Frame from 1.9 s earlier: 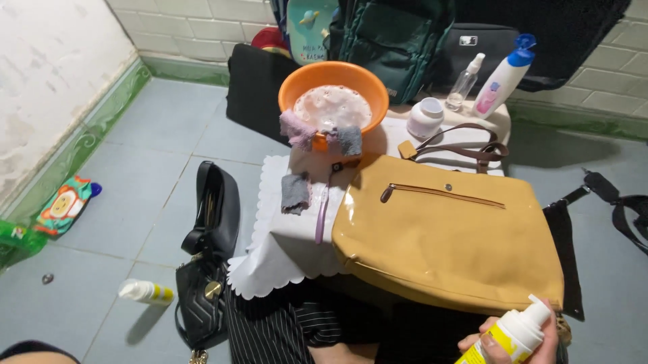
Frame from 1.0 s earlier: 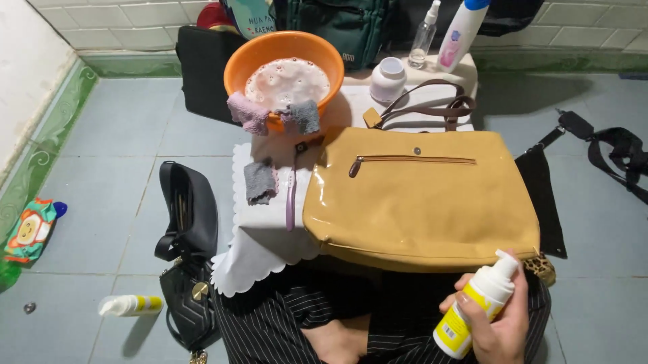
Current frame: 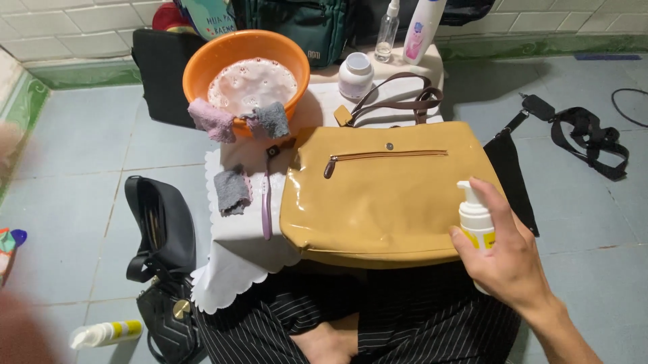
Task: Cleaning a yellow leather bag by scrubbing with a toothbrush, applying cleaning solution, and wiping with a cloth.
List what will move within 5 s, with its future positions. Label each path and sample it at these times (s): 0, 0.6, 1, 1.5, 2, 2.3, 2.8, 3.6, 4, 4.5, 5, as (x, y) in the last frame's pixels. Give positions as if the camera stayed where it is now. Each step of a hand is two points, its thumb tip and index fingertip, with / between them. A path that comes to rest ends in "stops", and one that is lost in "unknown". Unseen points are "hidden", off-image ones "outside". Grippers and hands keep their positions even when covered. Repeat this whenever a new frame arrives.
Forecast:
white and yellow foam pump bottle: (480, 235) (385, 194) (433, 185) (473, 184) (457, 149) (379, 143) (455, 134) (402, 5) (385, 34) (383, 40) (383, 40)
purple and white toothbrush: (267, 197) (267, 197) (267, 197) (267, 197) (267, 197) (267, 197) (267, 197) (267, 197) (267, 197) (257, 187) (360, 220)
left hand: (241, 350)/(157, 218) (324, 263)/(320, 225) (318, 251)/(317, 225) (322, 252)/(318, 227) (321, 258)/(318, 228) (318, 260)/(318, 227) (316, 260)/(318, 230) (316, 237)/(320, 235) (331, 247)/(325, 225) (261, 207)/(245, 206) (356, 270)/(352, 251)
right hand: (459, 237)/(476, 181) (378, 204)/(371, 173) (420, 201)/(415, 157) (459, 196)/(460, 159) (439, 157)/(438, 117) (376, 158)/(369, 128) (437, 143)/(437, 111) outside (371, 25)/outside (391, 54)/(411, 17) (355, 266)/(339, 248)

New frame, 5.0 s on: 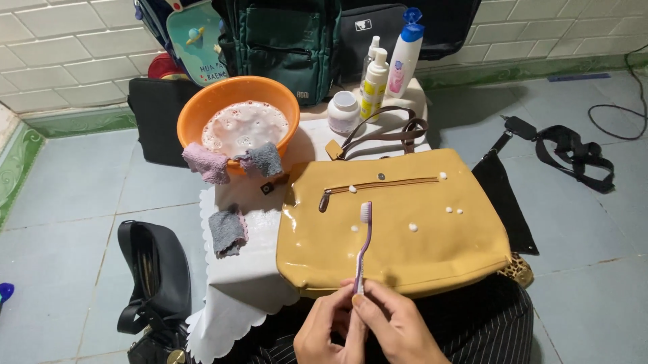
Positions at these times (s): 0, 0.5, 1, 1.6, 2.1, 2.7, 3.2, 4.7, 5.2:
purple and white toothbrush: (362, 258) (379, 209) (373, 207) (330, 219) (349, 213) (357, 187) (334, 176) (339, 239) (318, 236)
left hand: (363, 310)/(356, 291) (313, 283)/(289, 250) (319, 281)/(286, 250) (319, 277)/(287, 249) (318, 277)/(285, 249) (317, 276)/(286, 250) (319, 276)/(287, 250) (317, 285)/(273, 249) (320, 286)/(264, 245)
right hand: (360, 306)/(344, 288) (401, 225)/(391, 212) (395, 225)/(385, 207) (358, 227)/(343, 211) (376, 226)/(366, 217) (364, 207)/(355, 200) (342, 203)/(334, 189) (363, 266)/(345, 256) (343, 252)/(330, 240)

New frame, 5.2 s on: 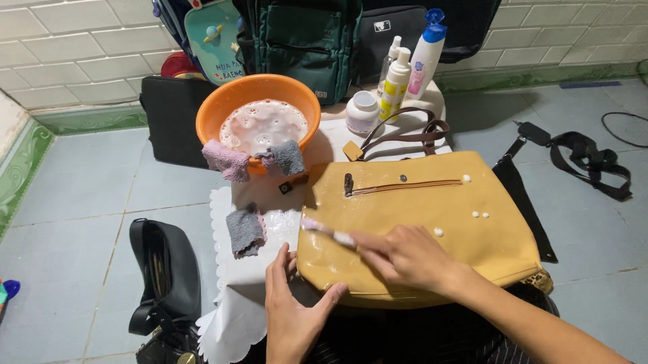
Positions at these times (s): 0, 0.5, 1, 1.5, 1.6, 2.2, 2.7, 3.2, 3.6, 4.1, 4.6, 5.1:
purple and white toothbrush: (341, 237) (363, 251) (396, 175) (346, 178) (330, 206) (469, 252) (435, 236) (438, 238) (396, 294) (359, 289) (370, 288) (360, 274)
left hand: (343, 288)/(284, 245) (342, 288)/(282, 245) (340, 286)/(286, 246) (337, 285)/(290, 245) (338, 284)/(290, 245) (340, 286)/(291, 247) (338, 289)/(292, 247) (339, 286)/(305, 254) (337, 286)/(309, 266) (341, 285)/(305, 268) (342, 286)/(293, 255) (343, 285)/(291, 252)
right hand: (368, 253)/(353, 241) (394, 260)/(373, 250) (404, 203)/(397, 187) (358, 198)/(352, 185) (357, 207)/(345, 199) (484, 288)/(467, 263) (450, 277)/(431, 263) (457, 278)/(437, 258) (435, 303)/(412, 284) (387, 312)/(362, 293) (401, 301)/(380, 290) (389, 277)/(372, 271)

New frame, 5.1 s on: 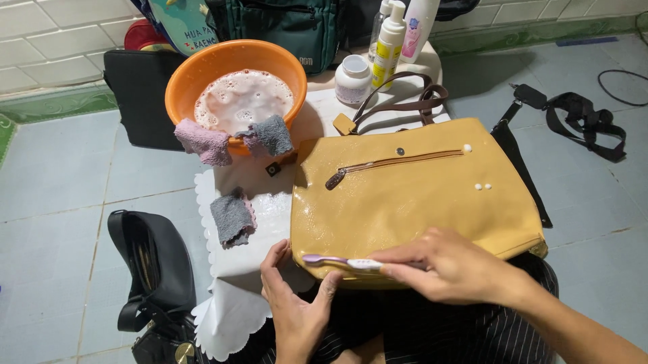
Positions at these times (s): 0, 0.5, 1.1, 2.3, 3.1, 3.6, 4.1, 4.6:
purple and white toothbrush: (359, 264) (407, 255) (411, 180) (475, 155) (484, 156) (449, 157) (381, 192) (479, 221)
left hand: (341, 275)/(284, 243) (338, 273)/(284, 245) (333, 272)/(283, 244) stops
right hand: (391, 266)/(372, 260) (441, 260)/(420, 244) (433, 209)/(419, 192) (484, 183)/(477, 170) (486, 181)/(479, 175) (466, 180)/(459, 169) (411, 203)/(397, 188) (515, 241)/(499, 220)

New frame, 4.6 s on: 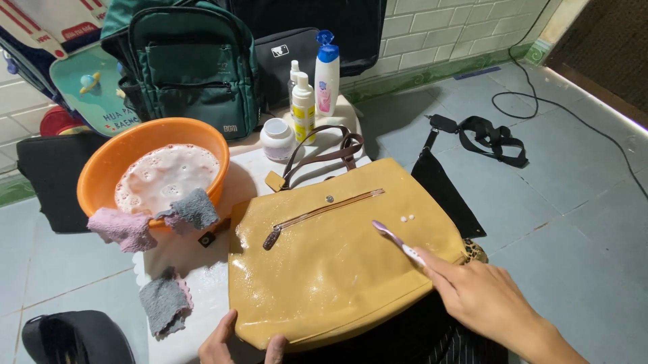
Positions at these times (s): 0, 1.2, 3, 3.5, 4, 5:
purple and white toothbrush: (408, 250) (373, 264) (414, 208) (420, 224) (427, 244) (367, 269)
right hand: (440, 263)/(425, 245) (403, 283)/(388, 263) (424, 226)/(415, 210) (442, 247)/(430, 220) (449, 268)/(443, 241) (398, 287)/(376, 267)

